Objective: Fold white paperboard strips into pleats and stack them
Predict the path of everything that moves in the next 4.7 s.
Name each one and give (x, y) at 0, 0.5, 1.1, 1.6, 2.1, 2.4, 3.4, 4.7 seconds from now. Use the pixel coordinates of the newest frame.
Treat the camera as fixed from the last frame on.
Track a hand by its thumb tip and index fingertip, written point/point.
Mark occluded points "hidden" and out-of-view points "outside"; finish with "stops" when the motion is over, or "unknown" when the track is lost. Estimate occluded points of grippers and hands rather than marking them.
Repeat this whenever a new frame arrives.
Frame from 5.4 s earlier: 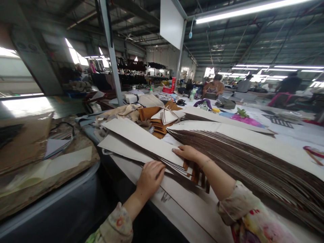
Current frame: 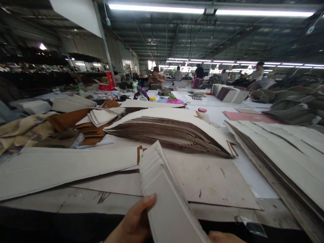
bundle of white paperboard strips with brown backing: (170, 209) (168, 208) (177, 173) (169, 176) (166, 173) stops
left hand: (155, 191)/(165, 195) (143, 194)/(143, 183) (132, 170)/(134, 168) (118, 178)/(121, 177) (125, 173)/(130, 166) (124, 172)/(128, 164) (125, 176)/(131, 164) (121, 172)/(120, 177)

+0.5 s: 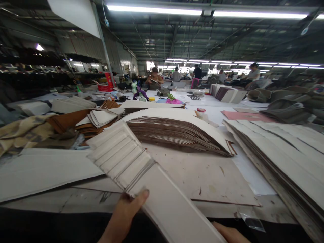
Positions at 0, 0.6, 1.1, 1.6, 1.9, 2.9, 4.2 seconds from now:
bundle of white paperboard strips with brown backing: (170, 206) (178, 171) (170, 175) (166, 172) stops
left hand: (145, 192)/(144, 182) (134, 169)/(135, 168) (119, 178)/(122, 177) (126, 172)/(131, 166) (125, 172)/(129, 164) (126, 176)/(131, 163) (122, 171)/(121, 177)

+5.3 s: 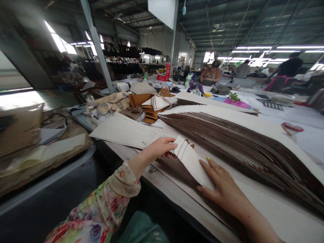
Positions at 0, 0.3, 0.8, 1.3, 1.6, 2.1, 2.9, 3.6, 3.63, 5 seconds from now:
bundle of white paperboard strips with brown backing: (220, 186) (220, 187) (218, 186) (218, 186) (218, 186) (219, 185) (215, 185) (216, 186) (216, 186) (212, 185)
left hand: (179, 146)/(180, 146) (176, 145)/(176, 147) (169, 155)/(167, 156) (167, 149)/(165, 150) (172, 153)/(168, 158) (170, 151)/(170, 157) (162, 155)/(160, 157) (168, 150)/(162, 159) (168, 150)/(162, 159) (158, 151)/(154, 152)
right hand: (202, 186)/(202, 163) (209, 186)/(198, 168) (213, 190)/(196, 176) (214, 189)/(196, 176) (214, 191)/(197, 175) (206, 185)/(196, 169) (204, 187)/(189, 172) (193, 187)/(191, 170) (193, 187)/(191, 169) (198, 186)/(185, 171)

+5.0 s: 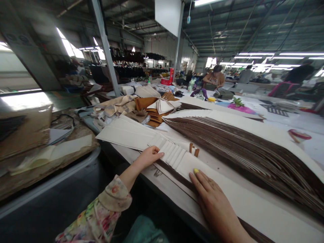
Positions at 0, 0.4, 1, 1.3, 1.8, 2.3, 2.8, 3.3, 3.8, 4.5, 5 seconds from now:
left hand: (164, 155)/(160, 156) (169, 153)/(166, 158) (160, 155)/(158, 157) (160, 154)/(158, 155) (162, 149)/(159, 153) (166, 151)/(164, 160) (156, 152)/(154, 156) (155, 149)/(152, 148) (156, 145)/(152, 151) (163, 148)/(160, 154) (161, 141)/(163, 145)
right hand: (205, 191)/(191, 175) (200, 187)/(192, 170) (204, 191)/(189, 174) (201, 188)/(187, 173) (203, 190)/(189, 173) (203, 186)/(190, 171) (199, 187)/(185, 172) (199, 186)/(185, 171) (200, 187)/(186, 171) (200, 184)/(187, 168) (202, 183)/(189, 166)

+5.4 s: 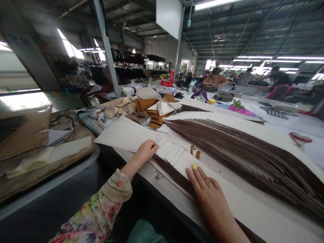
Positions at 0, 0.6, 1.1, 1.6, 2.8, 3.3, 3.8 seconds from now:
bundle of white paperboard strips with brown backing: (220, 190) (217, 188) (217, 188) (216, 191) (250, 197) hidden hidden
left hand: (158, 146)/(156, 150) (157, 144)/(155, 147) (158, 143)/(156, 145) (159, 134)/(160, 138) unknown
right hand: (204, 186)/(188, 171) (199, 182)/(185, 168) (197, 183)/(184, 168) (197, 175)/(190, 167) (270, 232)/(243, 186) unknown

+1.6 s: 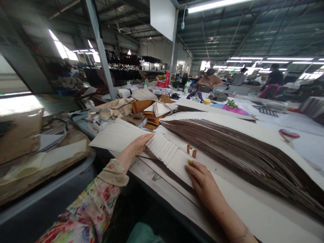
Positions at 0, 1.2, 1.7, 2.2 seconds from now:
bundle of white paperboard strips with brown backing: (212, 189) (241, 192) hidden hidden
right hand: (193, 174)/(186, 167) (258, 224)/(235, 183) unknown

